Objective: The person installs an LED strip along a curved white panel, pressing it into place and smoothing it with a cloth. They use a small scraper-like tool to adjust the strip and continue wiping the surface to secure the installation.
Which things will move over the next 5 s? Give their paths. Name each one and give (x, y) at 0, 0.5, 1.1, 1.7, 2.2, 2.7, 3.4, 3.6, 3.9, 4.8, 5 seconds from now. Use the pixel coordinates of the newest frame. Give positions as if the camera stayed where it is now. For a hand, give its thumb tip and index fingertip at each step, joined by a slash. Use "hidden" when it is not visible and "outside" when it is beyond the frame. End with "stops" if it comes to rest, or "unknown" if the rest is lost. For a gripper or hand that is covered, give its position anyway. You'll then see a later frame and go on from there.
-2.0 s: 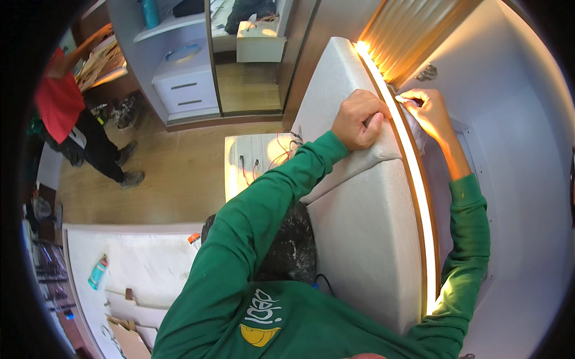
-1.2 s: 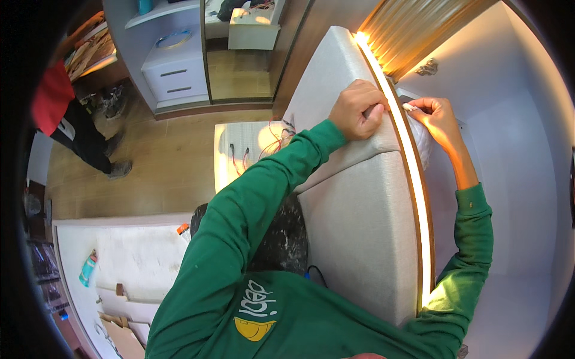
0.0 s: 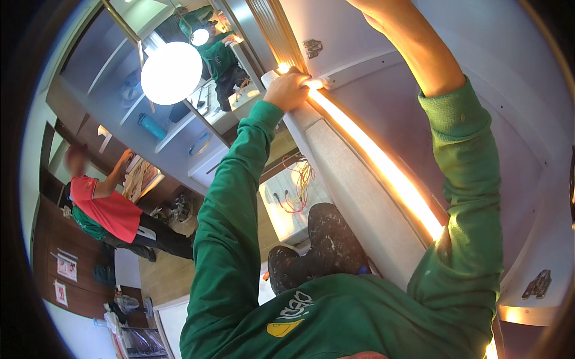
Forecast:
white cloth: (314, 83) (355, 99) (381, 123) (395, 123) (391, 110) (379, 103) (396, 99) (403, 109) (400, 118) (390, 111) (390, 104)
left hand: (307, 88)/(313, 82) (358, 94)/(360, 99) (380, 118)/(376, 122) (396, 113)/(393, 111) (392, 101)/(391, 103) (382, 91)/(386, 91) (388, 91)/(409, 100) (395, 109)/(412, 113) (404, 117)/(404, 118) (395, 121)/(400, 124) (396, 116)/(400, 116)
right hand: outside outside (312, 39)/(313, 35) (365, 67)/(375, 58) (467, 178)/(481, 182) (454, 184)/(473, 187) (451, 225)/(468, 216) (424, 302)/(435, 302) (385, 316)/(393, 317) stops

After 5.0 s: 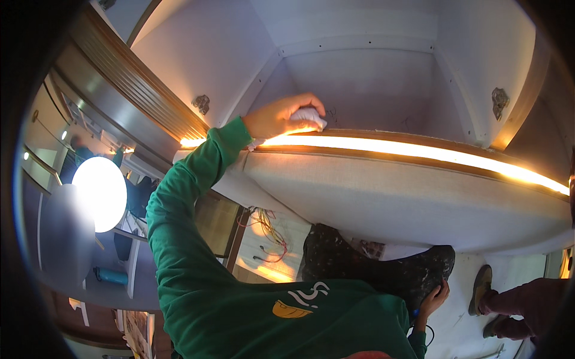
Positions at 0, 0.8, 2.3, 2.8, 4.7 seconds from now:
white cloth: (304, 118) (314, 122) (303, 128) (287, 130) (440, 120)
left hand: (318, 125)/(321, 122) (331, 131)/(337, 130) (347, 134)/(341, 133) (338, 132)/(332, 132) (467, 106)/(463, 88)

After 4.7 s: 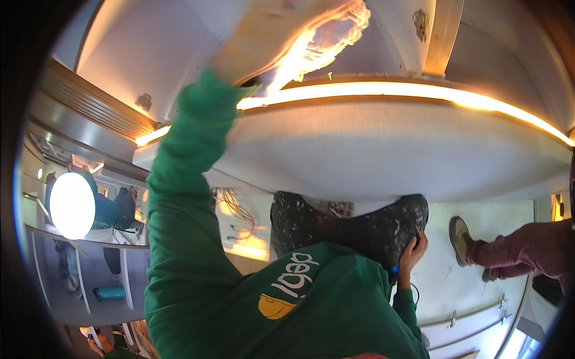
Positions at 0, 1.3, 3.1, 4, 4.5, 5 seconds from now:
white cloth: (316, 45) (305, 237) (305, 247) stops
flat metal scraper: hidden hidden (346, 299) (409, 303) (510, 237) outside
left hand: (352, 24)/(352, 12) (314, 299)/(309, 302) (254, 54)/(262, 48) (301, 72)/(296, 73) (309, 81)/(306, 81) (313, 82)/(307, 88)
right hand: (414, 238)/(418, 231) (316, 232)/(311, 219) (343, 306)/(351, 317) (425, 301)/(425, 305) (517, 249)/(528, 229) outside

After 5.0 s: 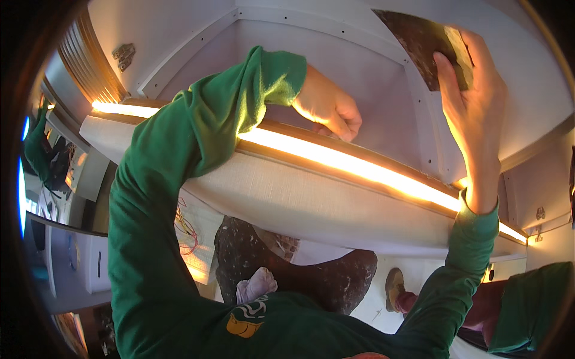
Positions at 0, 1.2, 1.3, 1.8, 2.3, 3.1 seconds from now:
flat metal scraper: (429, 47) (428, 81) (421, 89) (399, 94) (382, 118) (388, 127)
left hand: (350, 143)/(334, 141) (351, 101)/(350, 86) (362, 94)/(362, 72) (360, 112)/(351, 105) (344, 135)/(340, 124) (345, 139)/(344, 127)
right hand: (444, 61)/(448, 36) (437, 78)/(446, 61) (427, 86)/(434, 67) (394, 109)/(397, 99) (386, 140)/(386, 128) (389, 150)/(412, 133)

